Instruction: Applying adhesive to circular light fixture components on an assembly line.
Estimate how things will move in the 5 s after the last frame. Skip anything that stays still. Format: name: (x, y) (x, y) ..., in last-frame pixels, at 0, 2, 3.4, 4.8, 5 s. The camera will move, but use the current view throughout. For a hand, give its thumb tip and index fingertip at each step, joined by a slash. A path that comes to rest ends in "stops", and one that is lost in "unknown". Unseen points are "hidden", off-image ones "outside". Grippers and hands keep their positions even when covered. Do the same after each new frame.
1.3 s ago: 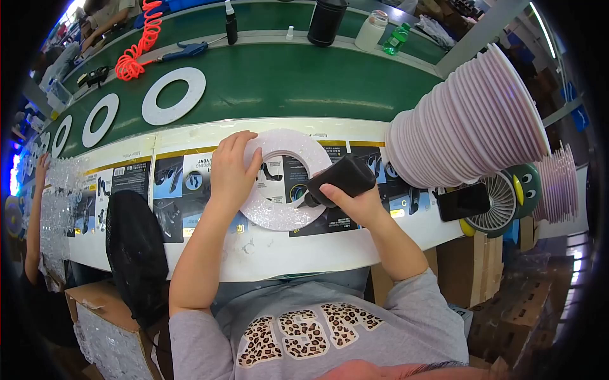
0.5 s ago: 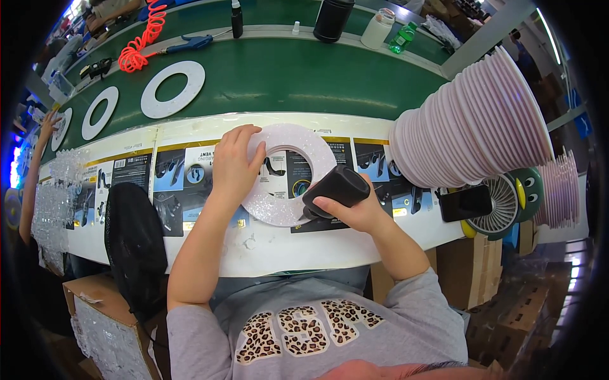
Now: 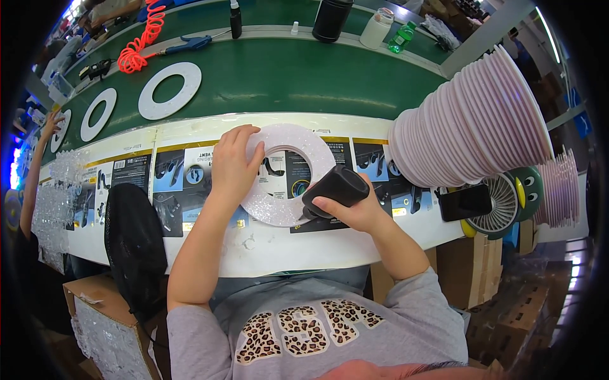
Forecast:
black glue bottle: (334, 192) (321, 188) (317, 197) (337, 184) (337, 184)
right hand: (317, 204)/(315, 193) (309, 205)/(309, 182) (307, 218)/(306, 193) (329, 201)/(329, 186) (329, 201)/(328, 186)

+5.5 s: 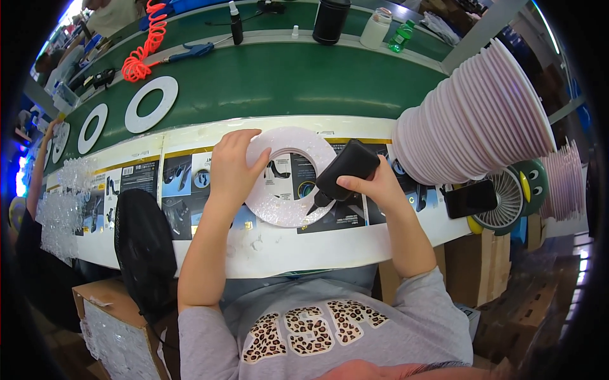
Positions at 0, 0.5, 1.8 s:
black glue bottle: (346, 170) (348, 156) (355, 148)
white glittery ring: (290, 176) (288, 173) (222, 78)
left hand: (268, 150)/(259, 134) (253, 154)/(236, 140) (233, 133)/(240, 132)
right hand: (338, 183)/(338, 170) (347, 157)/(343, 142) (357, 144)/(352, 135)

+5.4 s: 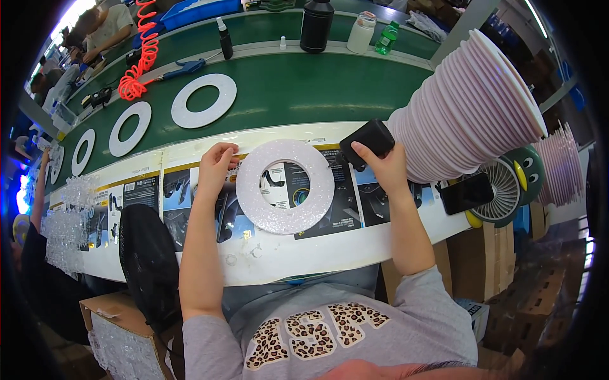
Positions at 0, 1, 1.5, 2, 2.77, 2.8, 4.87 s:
black glue bottle: (366, 143) (354, 149) (353, 149) (352, 159) (348, 159) (348, 159) (344, 172)
right hand: (355, 147)/(359, 142) (344, 154)/(347, 152) (344, 154)/(346, 152) (342, 166)/(344, 157) (336, 169)/(340, 160) (336, 169)/(340, 160) (333, 181)/(337, 169)

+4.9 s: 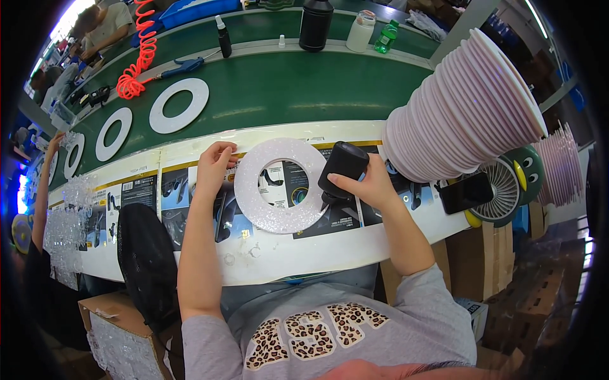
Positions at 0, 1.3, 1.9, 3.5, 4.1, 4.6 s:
black glue bottle: (343, 171) (350, 163) (328, 185) (317, 200) (316, 200) (310, 195)
right hand: (332, 180)/(335, 168) (339, 171)/(343, 161) (313, 199)/(319, 183) (307, 212)/(309, 199) (304, 215)/(308, 198) (304, 212)/(300, 188)

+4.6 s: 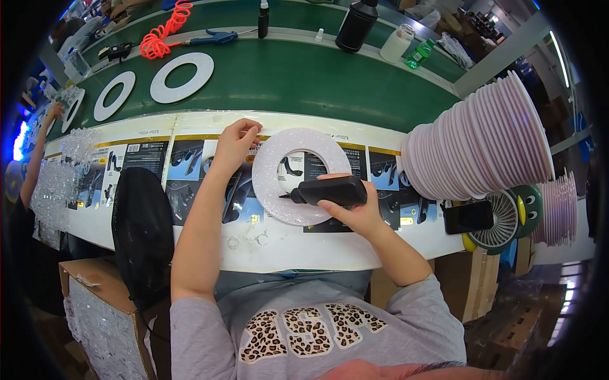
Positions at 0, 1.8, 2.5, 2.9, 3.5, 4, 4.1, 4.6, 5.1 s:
black glue bottle: (331, 191) (325, 197) (322, 200) (320, 201) (337, 174) (375, 147) (374, 146) (377, 147) (390, 147)
white glittery ring: (302, 176) (302, 176) (302, 176) (302, 176) (302, 175) (307, 175) (308, 183) (259, 78) (259, 78)

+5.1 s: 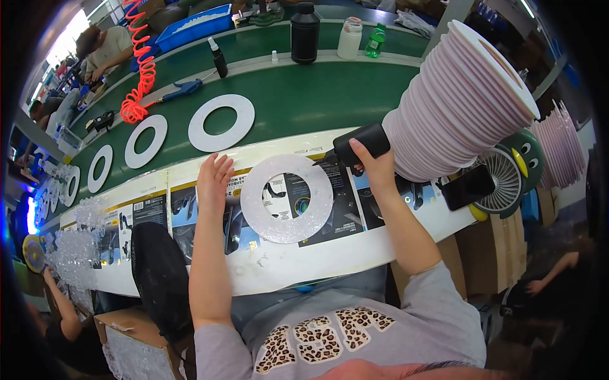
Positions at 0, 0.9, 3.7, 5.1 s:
black glue bottle: (360, 144) (341, 154) (344, 147) (335, 155)
right hand: (352, 141)/(357, 140) (331, 159)/(336, 155) (334, 152)/(338, 150) (326, 160)/(329, 155)

